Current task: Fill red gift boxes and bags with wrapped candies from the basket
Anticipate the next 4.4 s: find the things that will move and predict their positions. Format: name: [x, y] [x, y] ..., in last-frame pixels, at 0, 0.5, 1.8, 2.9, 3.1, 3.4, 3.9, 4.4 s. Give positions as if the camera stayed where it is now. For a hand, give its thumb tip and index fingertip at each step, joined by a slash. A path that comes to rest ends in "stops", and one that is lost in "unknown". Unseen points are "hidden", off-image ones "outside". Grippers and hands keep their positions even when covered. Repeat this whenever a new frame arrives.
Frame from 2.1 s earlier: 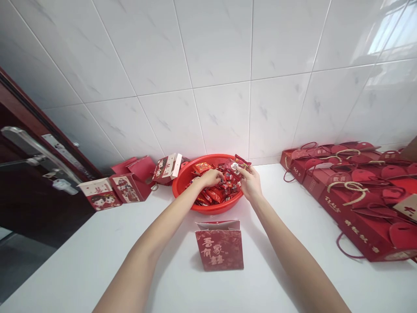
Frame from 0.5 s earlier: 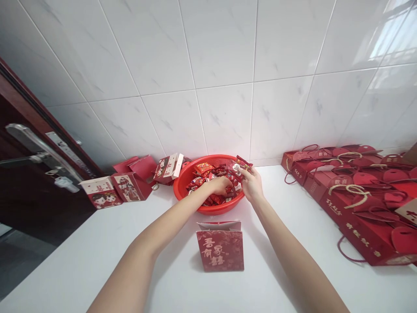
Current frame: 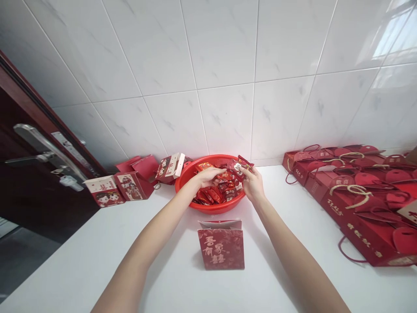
red gift bag with gold characters: [222, 247] [222, 247] [222, 247] [223, 239] [223, 239] [227, 234] [225, 234] [218, 228]
bunch of red candy packets with white label: [242, 165] [242, 166] [239, 167] [227, 171] [225, 175] stops
orange-red wrapped candy: [218, 175] [218, 183] [212, 203] [213, 209] hidden hidden hidden hidden
left hand: [230, 170]/[224, 175] [220, 184]/[221, 185] [211, 203]/[213, 200] [217, 212]/[220, 203] [223, 208]/[226, 206] [221, 206]/[229, 208] [215, 204]/[219, 200] [212, 208]/[219, 202]
right hand: [239, 167]/[243, 164] [239, 168]/[243, 164] [236, 168]/[239, 165] [228, 173]/[228, 164] [226, 174]/[224, 165] [225, 175]/[224, 165] stops

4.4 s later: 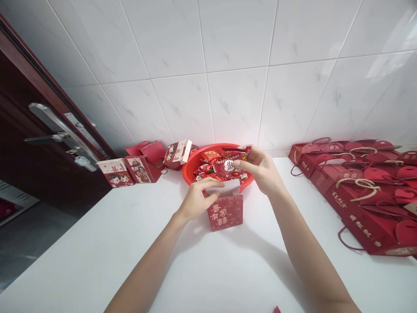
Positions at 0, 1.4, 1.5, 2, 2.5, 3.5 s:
bunch of red candy packets with white label: [232, 163] [225, 194] [225, 194] hidden hidden hidden
small red wrapped candy: [277, 310] outside outside [230, 202] hidden hidden
left hand: [219, 192]/[225, 187] [226, 205]/[227, 183] [226, 205]/[227, 183] [227, 207]/[228, 183] [220, 203]/[225, 184] [223, 196]/[226, 185]
right hand: [232, 162]/[233, 154] outside outside [234, 195]/[233, 193] [232, 201]/[232, 176] [237, 197]/[234, 200]

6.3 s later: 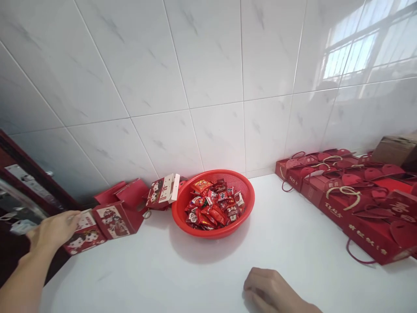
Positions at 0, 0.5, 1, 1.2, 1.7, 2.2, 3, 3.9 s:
cream and red cartoon couple gift box: [83, 232] [89, 237] [96, 245] [161, 264] [223, 289] [233, 299] [228, 298] [228, 298]
right hand: [254, 294]/[247, 304] [253, 292]/[250, 307] [253, 290]/[252, 306] [248, 284]/[246, 289] [240, 270]/[228, 262] [236, 266]/[241, 272] [228, 193]/[229, 196] [240, 180]/[240, 178]

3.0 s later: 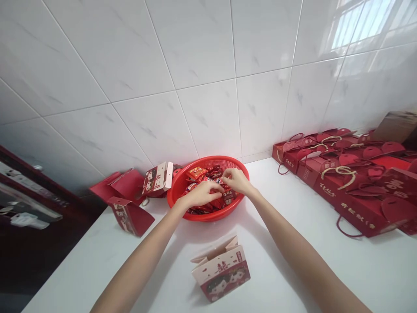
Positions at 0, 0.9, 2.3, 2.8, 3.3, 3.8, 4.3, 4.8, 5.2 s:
left hand: [221, 194]/[225, 195] [234, 195]/[237, 186] [213, 190]/[220, 180] [213, 169]/[211, 171] [216, 170]/[216, 178] [218, 179]/[222, 175] [208, 185]/[209, 188] [211, 198]/[217, 187] [213, 192]/[218, 187]
right hand: [222, 178]/[223, 181] [233, 165]/[234, 163] [232, 169]/[230, 169] [231, 170]/[229, 170] [231, 170]/[229, 171] [229, 171]/[227, 172] stops

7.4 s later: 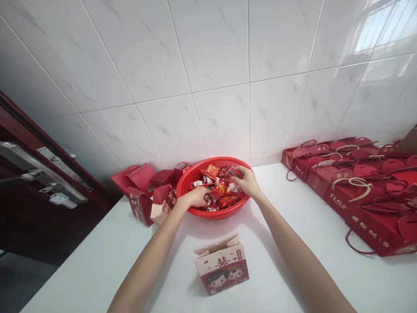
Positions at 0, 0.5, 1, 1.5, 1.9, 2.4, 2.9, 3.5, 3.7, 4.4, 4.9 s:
dark red wrapped candy: hidden [216, 200] [214, 180] [216, 177] [218, 178] [221, 174] [221, 174] [221, 175] [221, 174] stops
red and white wrapped candy: hidden hidden hidden hidden hidden hidden [201, 194] [208, 181] [210, 179] stops
left hand: [204, 206]/[211, 201] [219, 209]/[217, 204] [224, 189]/[220, 183] [225, 185]/[221, 182] [224, 184]/[224, 180] [201, 195]/[209, 195] [204, 207]/[201, 204] [213, 183]/[209, 185] [212, 178]/[212, 180] [211, 195]/[214, 197] [210, 206]/[213, 204]
right hand: [231, 177]/[232, 174] [232, 177]/[234, 175] [225, 175]/[227, 174] [223, 175]/[224, 174] [217, 183]/[220, 179] [221, 178]/[222, 175] stops

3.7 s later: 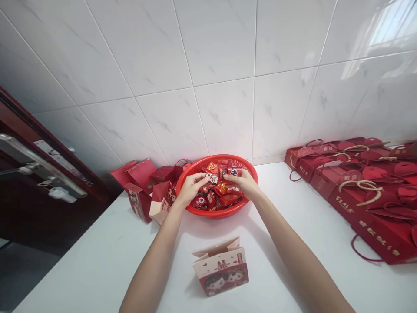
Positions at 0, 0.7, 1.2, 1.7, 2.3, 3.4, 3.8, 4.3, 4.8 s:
cream and red cartoon couple gift box: [221, 269] [221, 269] [221, 269] [221, 269] [221, 269] [233, 234] stops
bunch of dark red wrapped candies: [231, 173] [233, 171] [233, 172] [234, 169] [248, 177] [235, 199] [233, 206] hidden hidden
dark red wrapped candy: [223, 173] [225, 171] [225, 172] [226, 167] [236, 174] [224, 201] [226, 209] hidden hidden
small red and gold wrapped candy: hidden hidden [212, 198] [208, 188] [197, 211] hidden hidden hidden hidden
left hand: [213, 177]/[213, 179] [212, 194]/[214, 196] [210, 205]/[213, 203] [205, 194]/[209, 186] [201, 224]/[203, 220] [228, 231]/[231, 209] [228, 231]/[232, 206] [229, 230]/[229, 217] [227, 227]/[231, 204]
right hand: [222, 176]/[222, 174] [224, 174]/[224, 172] [223, 174]/[224, 173] [226, 173]/[227, 170] [234, 185]/[228, 176] [234, 208]/[224, 202] [233, 212]/[221, 209] [218, 213]/[216, 206] [231, 206]/[225, 192]

